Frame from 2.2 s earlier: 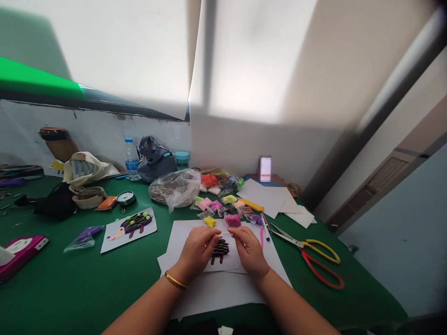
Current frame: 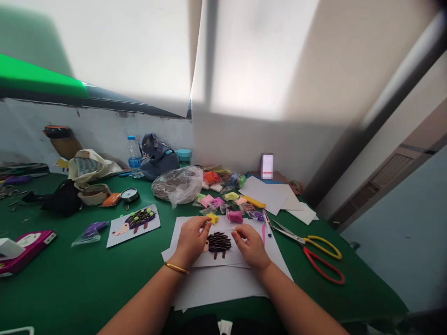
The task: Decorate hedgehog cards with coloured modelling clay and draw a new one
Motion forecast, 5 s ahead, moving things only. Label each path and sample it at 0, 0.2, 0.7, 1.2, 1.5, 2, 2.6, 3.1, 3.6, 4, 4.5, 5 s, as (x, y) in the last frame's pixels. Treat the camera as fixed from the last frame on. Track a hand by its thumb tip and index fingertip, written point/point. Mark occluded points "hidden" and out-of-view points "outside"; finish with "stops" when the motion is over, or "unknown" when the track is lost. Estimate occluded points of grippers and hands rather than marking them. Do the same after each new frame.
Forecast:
small light-green clay ball: hidden hidden hidden hidden (205, 239) hidden hidden (210, 245) (226, 234) (220, 238) (218, 239) (216, 237)
left hand: (209, 224)/(211, 221) (201, 228)/(204, 224) (203, 209)/(230, 212) (188, 211)/(214, 204) (190, 212)/(213, 206) (193, 211)/(215, 206) (193, 211)/(215, 206) (198, 212)/(219, 210) (207, 231)/(209, 232) (207, 242)/(210, 243) stops
right hand: (234, 232)/(234, 236) (236, 231)/(231, 226) (226, 237)/(216, 228) (205, 293)/(202, 236) (205, 290)/(202, 233) (201, 285)/(204, 230) (202, 287)/(203, 232) (213, 245)/(210, 245) (230, 237)/(227, 235) (224, 240)/(220, 240) (221, 238)/(219, 239) (220, 237)/(218, 239)

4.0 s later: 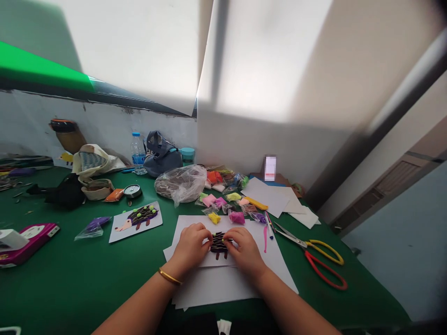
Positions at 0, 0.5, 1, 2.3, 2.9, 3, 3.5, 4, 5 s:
left hand: (209, 242)/(212, 243) (211, 240)/(214, 242) (210, 239)/(212, 243) (211, 238)/(212, 242) (206, 235)/(208, 238) (200, 230)/(203, 231) (200, 225)/(201, 225) (225, 234)/(227, 223) (225, 226)/(224, 229)
right hand: (226, 240)/(223, 240) (223, 238)/(221, 239) (223, 237)/(220, 239) (218, 238)/(216, 239) (221, 238)/(218, 240) (223, 236)/(219, 237) (236, 225)/(234, 227) (227, 237)/(223, 231) (231, 228)/(226, 229)

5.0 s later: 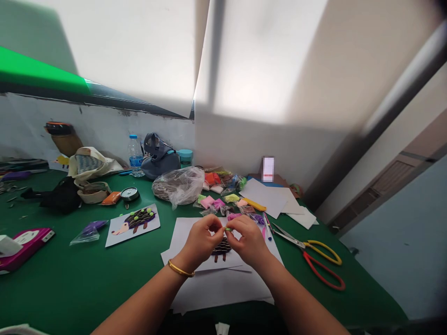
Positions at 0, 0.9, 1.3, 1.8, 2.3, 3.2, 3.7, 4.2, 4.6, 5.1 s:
left hand: (223, 229)/(221, 231) (210, 222)/(211, 222) (206, 221)/(207, 220) (206, 227)/(208, 231) (209, 230)/(212, 234) (204, 219)/(207, 217) (205, 220)/(209, 218) (209, 224)/(209, 223) (206, 221)/(210, 218) (206, 222)/(210, 219)
right hand: (229, 231)/(224, 231) (238, 225)/(233, 223) (237, 236)/(232, 233) (229, 237)/(227, 237) (229, 234)/(226, 237) (236, 232)/(232, 233) stops

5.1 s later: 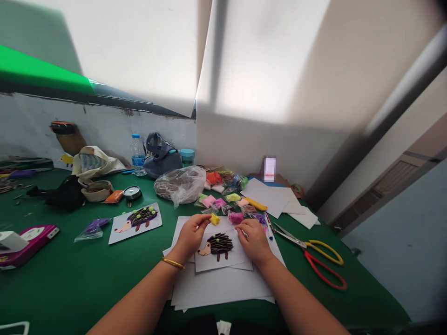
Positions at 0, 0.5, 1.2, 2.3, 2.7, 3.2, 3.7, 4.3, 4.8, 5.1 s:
left hand: (208, 221)/(211, 217) (210, 223)/(213, 221) (211, 224)/(212, 224) (247, 233)/(254, 217) (253, 233)/(247, 211) (218, 228)/(227, 212) (217, 226)/(227, 213) (225, 224)/(245, 219) (211, 221)/(233, 225) (227, 232)/(232, 231)
right hand: (239, 229)/(235, 229) (239, 229)/(235, 229) (240, 228)/(235, 229) (205, 280)/(200, 227) (195, 315)/(188, 249) (208, 304)/(195, 238) (212, 290)/(198, 233) (213, 257)/(211, 220) (232, 246)/(229, 236) (235, 240)/(229, 237)

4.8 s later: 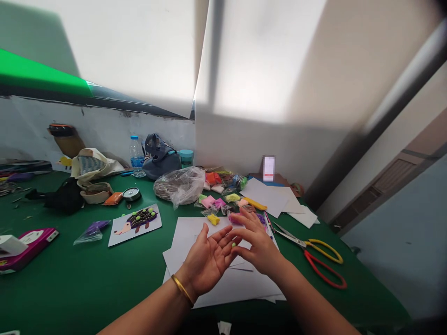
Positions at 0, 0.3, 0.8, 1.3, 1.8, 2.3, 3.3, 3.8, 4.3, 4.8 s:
small light-green clay ball: (233, 246) (232, 245) (232, 243) (234, 243) (236, 233) (235, 238) (228, 236) stops
left hand: (210, 222)/(232, 225) (227, 233)/(232, 232) (233, 240)/(231, 243) (234, 237)/(234, 244) (204, 227)/(205, 231) (204, 230)/(205, 235) stops
right hand: (232, 247)/(229, 237) (235, 240)/(228, 238) (232, 248)/(230, 239) (234, 243)/(231, 239) (237, 234)/(236, 233) (237, 239)/(235, 238) (230, 235)/(228, 236) stops

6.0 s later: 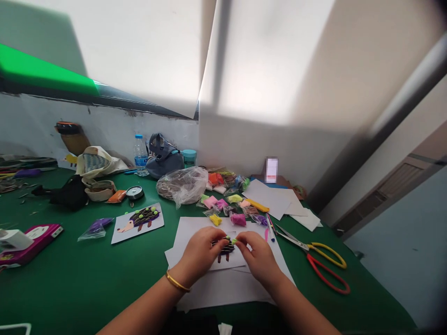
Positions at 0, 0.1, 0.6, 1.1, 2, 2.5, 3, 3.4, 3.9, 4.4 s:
light-green clay lump: (234, 241) (230, 244) (230, 239) (229, 242) (228, 244) (224, 239) (215, 225) (214, 220) stops
left hand: (225, 240)/(225, 240) (234, 246)/(233, 245) (232, 243)/(232, 238) (232, 247)/(225, 247) (231, 247)/(231, 253) (224, 238)/(226, 242) (205, 214)/(219, 218) (200, 211)/(221, 216) stops
right hand: (239, 241)/(236, 242) (235, 244)/(232, 246) (235, 237)/(231, 245) (239, 234)/(236, 249) (230, 242)/(231, 250) (238, 234)/(239, 241) (214, 265)/(205, 247) (208, 287)/(209, 237) (206, 301)/(204, 240) (206, 298)/(206, 237)

